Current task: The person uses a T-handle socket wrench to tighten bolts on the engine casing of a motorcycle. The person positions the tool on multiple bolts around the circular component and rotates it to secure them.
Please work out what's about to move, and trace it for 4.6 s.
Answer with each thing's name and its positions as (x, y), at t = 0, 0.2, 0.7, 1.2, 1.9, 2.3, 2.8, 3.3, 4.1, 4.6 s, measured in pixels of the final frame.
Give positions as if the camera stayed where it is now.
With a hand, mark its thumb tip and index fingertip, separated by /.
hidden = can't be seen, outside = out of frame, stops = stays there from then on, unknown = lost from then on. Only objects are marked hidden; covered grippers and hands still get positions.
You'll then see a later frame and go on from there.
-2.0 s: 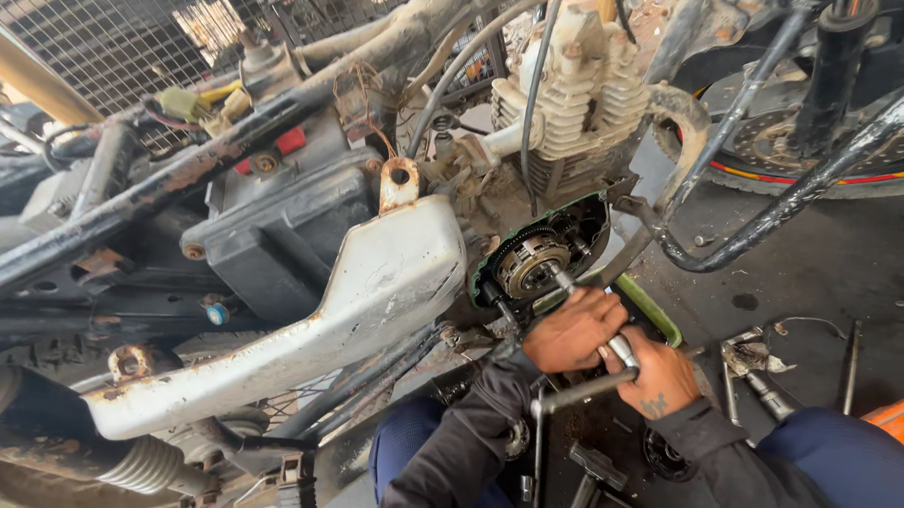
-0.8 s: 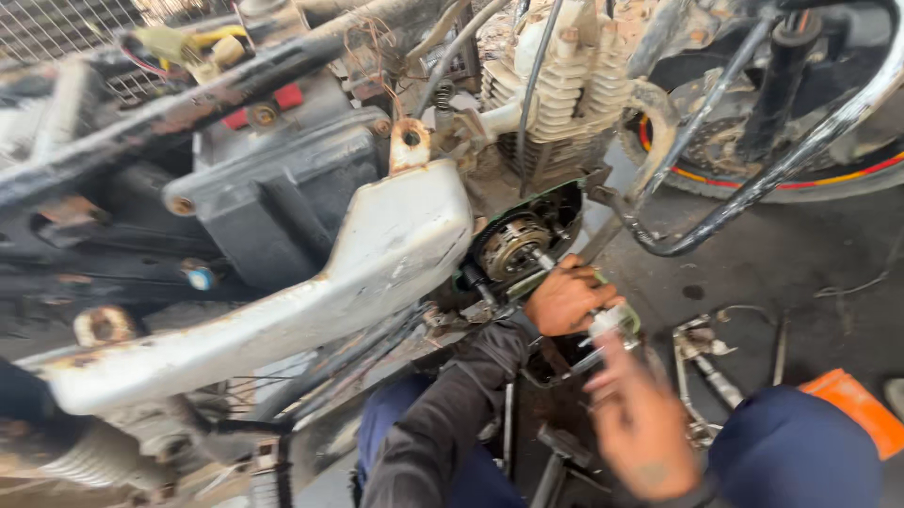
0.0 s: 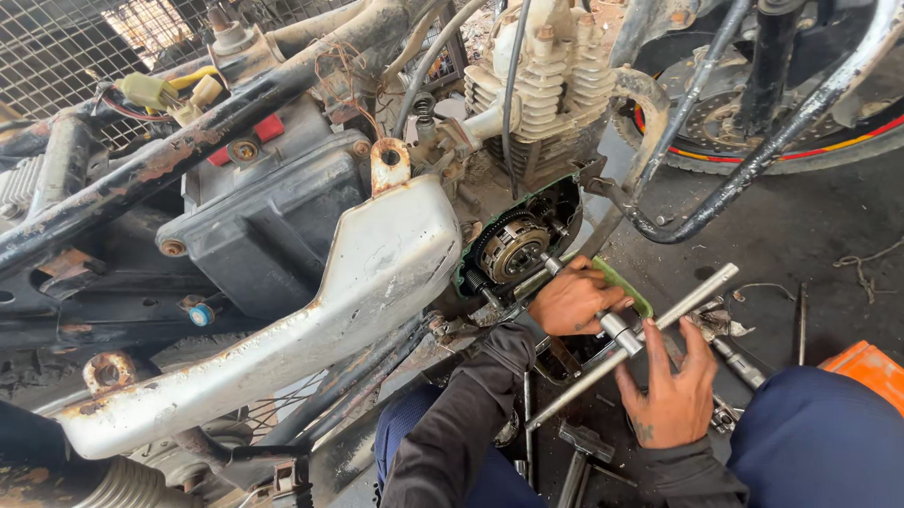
T-handle socket wrench: (621, 334) (617, 330) (607, 328) (616, 323) (619, 344) (617, 338) (612, 337) (621, 319) (590, 319) (612, 325)
left hand: (610, 319)/(624, 300) (604, 319)/(612, 297) (604, 318)/(601, 303) (600, 313)/(619, 295) (619, 338)/(629, 315) (606, 334)/(614, 311) (594, 345)/(617, 296) (649, 317)/(657, 296) (681, 309)/(653, 333) (686, 312)/(641, 329)
right hand: (623, 362)/(658, 321) (616, 352)/(632, 311) (608, 344)/(623, 318) (637, 341)/(660, 330) (640, 332)/(606, 358) (650, 352)/(683, 320) (605, 341)/(628, 325) (597, 329)/(611, 314) (622, 325)/(580, 334) (616, 306)/(596, 310)

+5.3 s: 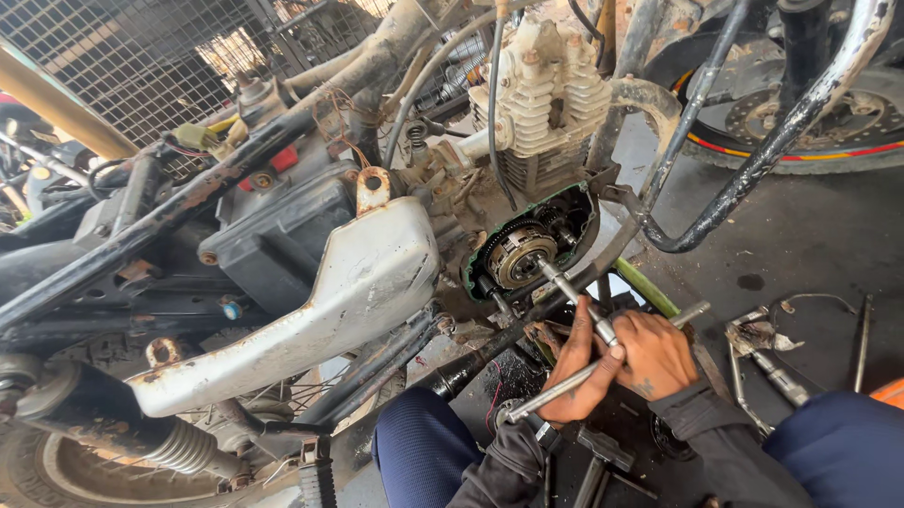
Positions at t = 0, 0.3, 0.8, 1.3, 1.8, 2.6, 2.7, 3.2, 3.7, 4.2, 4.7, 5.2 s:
T-handle socket wrench: (605, 330) (600, 327) (588, 315) (598, 334) (605, 339) (598, 346) (598, 345) (600, 336) (609, 333) (596, 328) stops
left hand: (620, 349)/(579, 294) (608, 344)/(574, 286) (597, 336)/(559, 283) (591, 348)/(619, 306) (596, 350)/(627, 307) (598, 362)/(607, 314) (598, 360)/(608, 311) (579, 366)/(597, 309) (590, 327)/(601, 300) (582, 329)/(596, 304) (593, 315)/(590, 302) (591, 312)/(581, 306)
right hand: (610, 341)/(623, 329) (608, 343)/(618, 325) (604, 330)/(611, 316) (598, 333)/(613, 325) (600, 346)/(615, 338) (606, 354)/(617, 343) (606, 350)/(617, 339) (619, 320)/(595, 339) (639, 317)/(606, 352) (596, 341)/(617, 349) (618, 346)/(637, 325) (591, 354)/(624, 335)

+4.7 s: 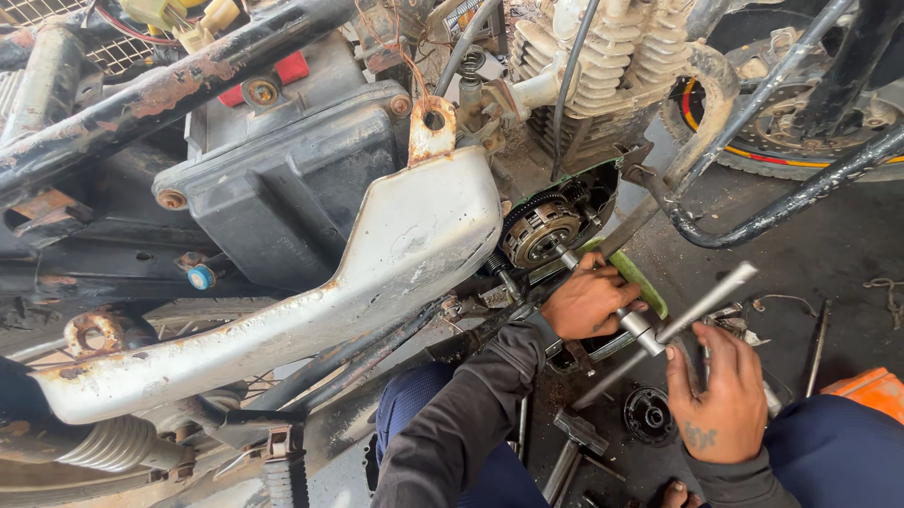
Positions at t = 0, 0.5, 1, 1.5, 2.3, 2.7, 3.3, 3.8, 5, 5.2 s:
left hand: (632, 313)/(630, 299) (637, 311)/(624, 303) (629, 312)/(627, 300) (628, 312)/(626, 303) (610, 319)/(617, 304) (573, 330)/(586, 277) (594, 392)/(535, 330) (571, 364)/(541, 318) (667, 368)/(675, 316) (669, 362)/(675, 315)
right hand: (674, 354)/(696, 333) (627, 357)/(661, 338) (669, 357)/(692, 323) (652, 332)/(643, 339) (640, 358)/(628, 309) (617, 327)/(654, 338) (616, 329)/(653, 336) (614, 320)/(651, 337) (620, 346)/(618, 316) (616, 347)/(615, 328)

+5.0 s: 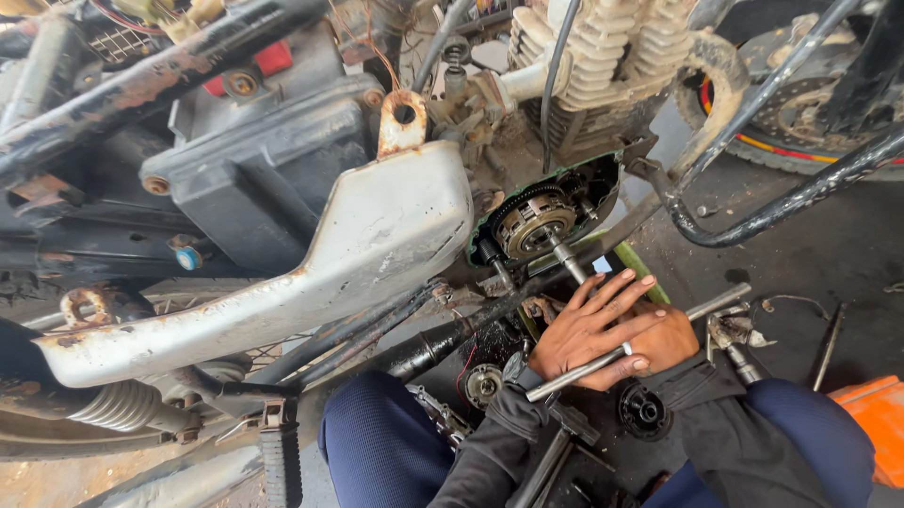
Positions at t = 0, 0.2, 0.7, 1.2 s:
left hand: (647, 366)/(659, 314) (647, 360)/(659, 313) (649, 347)/(656, 306) (645, 379)/(634, 302)
right hand: (610, 341)/(611, 311) (607, 342)/(607, 323) (607, 333)/(619, 325) (613, 333)/(629, 324)

